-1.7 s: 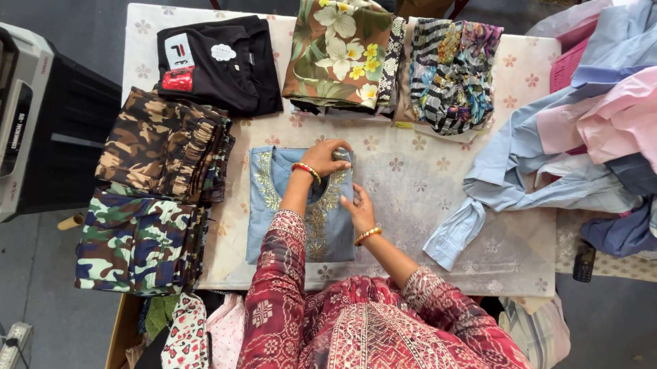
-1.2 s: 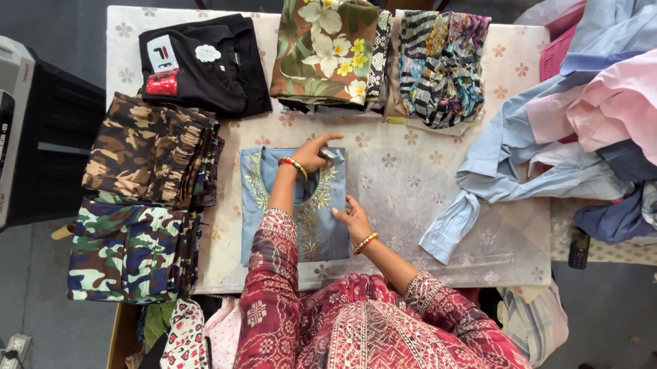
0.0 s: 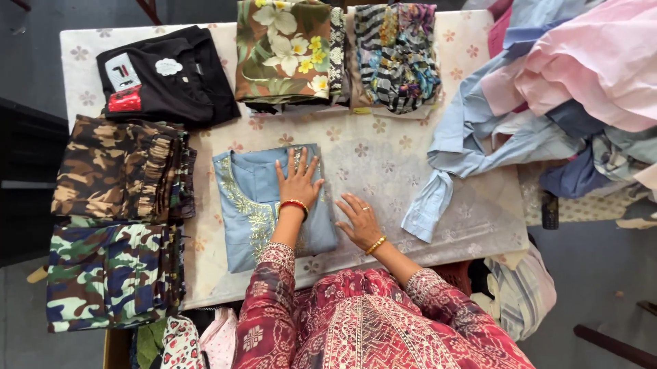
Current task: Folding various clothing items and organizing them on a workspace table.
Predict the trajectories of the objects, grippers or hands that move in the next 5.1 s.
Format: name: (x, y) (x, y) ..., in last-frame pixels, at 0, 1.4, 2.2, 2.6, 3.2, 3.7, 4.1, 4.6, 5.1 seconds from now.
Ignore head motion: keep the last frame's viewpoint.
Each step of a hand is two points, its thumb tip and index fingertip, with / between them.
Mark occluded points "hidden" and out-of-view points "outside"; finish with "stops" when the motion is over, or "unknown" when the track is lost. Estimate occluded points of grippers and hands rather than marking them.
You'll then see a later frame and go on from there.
folded blue top with gold embroidery: (273, 208) (273, 208) (273, 208) (273, 208) (292, 213) (293, 220) (299, 226) (308, 218) (307, 221)
left hand: (323, 180)/(316, 156) (432, 256)/(432, 231) (383, 299)/(377, 290) (375, 300)/(372, 291) (253, 222)/(234, 214) (255, 223)/(248, 218) (263, 234)/(259, 229) (249, 189)/(240, 173) (255, 181)/(249, 182)
right hand: (337, 223)/(337, 200) (465, 235)/(464, 218) (437, 219)/(432, 212) (426, 239)/(418, 230) (341, 216)/(342, 196) (335, 221)/(341, 203) (339, 222)/(346, 205) (341, 191)/(347, 163) (332, 165)/(337, 168)

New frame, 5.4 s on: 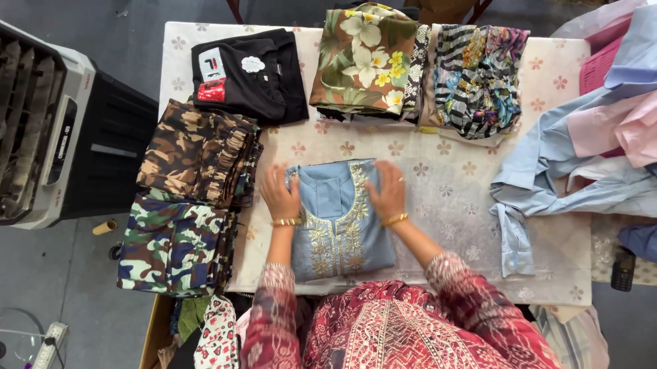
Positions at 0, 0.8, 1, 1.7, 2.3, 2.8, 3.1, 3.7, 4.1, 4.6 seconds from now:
left hand: (296, 175)/(285, 165) (317, 199)/(296, 170) (323, 223)/(301, 194) (338, 225)/(324, 196) (367, 226)/(364, 196) (388, 206)/(384, 177) (402, 198)/(392, 171) (376, 233)/(359, 210) (370, 231)/(352, 209) (324, 218)/(301, 203)
right hand: (365, 181)/(375, 163) (339, 214)/(343, 182) (333, 234)/(335, 198) (341, 236)/(339, 203) (384, 237)/(392, 209) (414, 250)/(418, 225) (445, 246)/(449, 222) (476, 248)/(479, 228) (480, 245)/(482, 227) (396, 239)/(394, 208)

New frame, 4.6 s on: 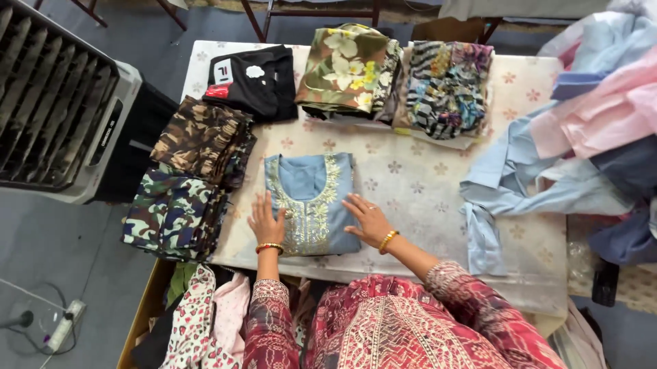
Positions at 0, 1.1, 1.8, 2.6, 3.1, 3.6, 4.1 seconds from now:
folded blue top with gold embroidery: (311, 204) (301, 208) (339, 177) stops
left hand: (284, 207)/(264, 192) (272, 206)/(265, 201) (331, 211)/(321, 188) (445, 220)/(447, 194) (430, 225)/(433, 200) (438, 249)/(439, 223) (434, 234)/(426, 211)
right hand: (345, 230)/(343, 201) (335, 213)/(341, 203) (481, 247)/(489, 236) outside outside outside outside

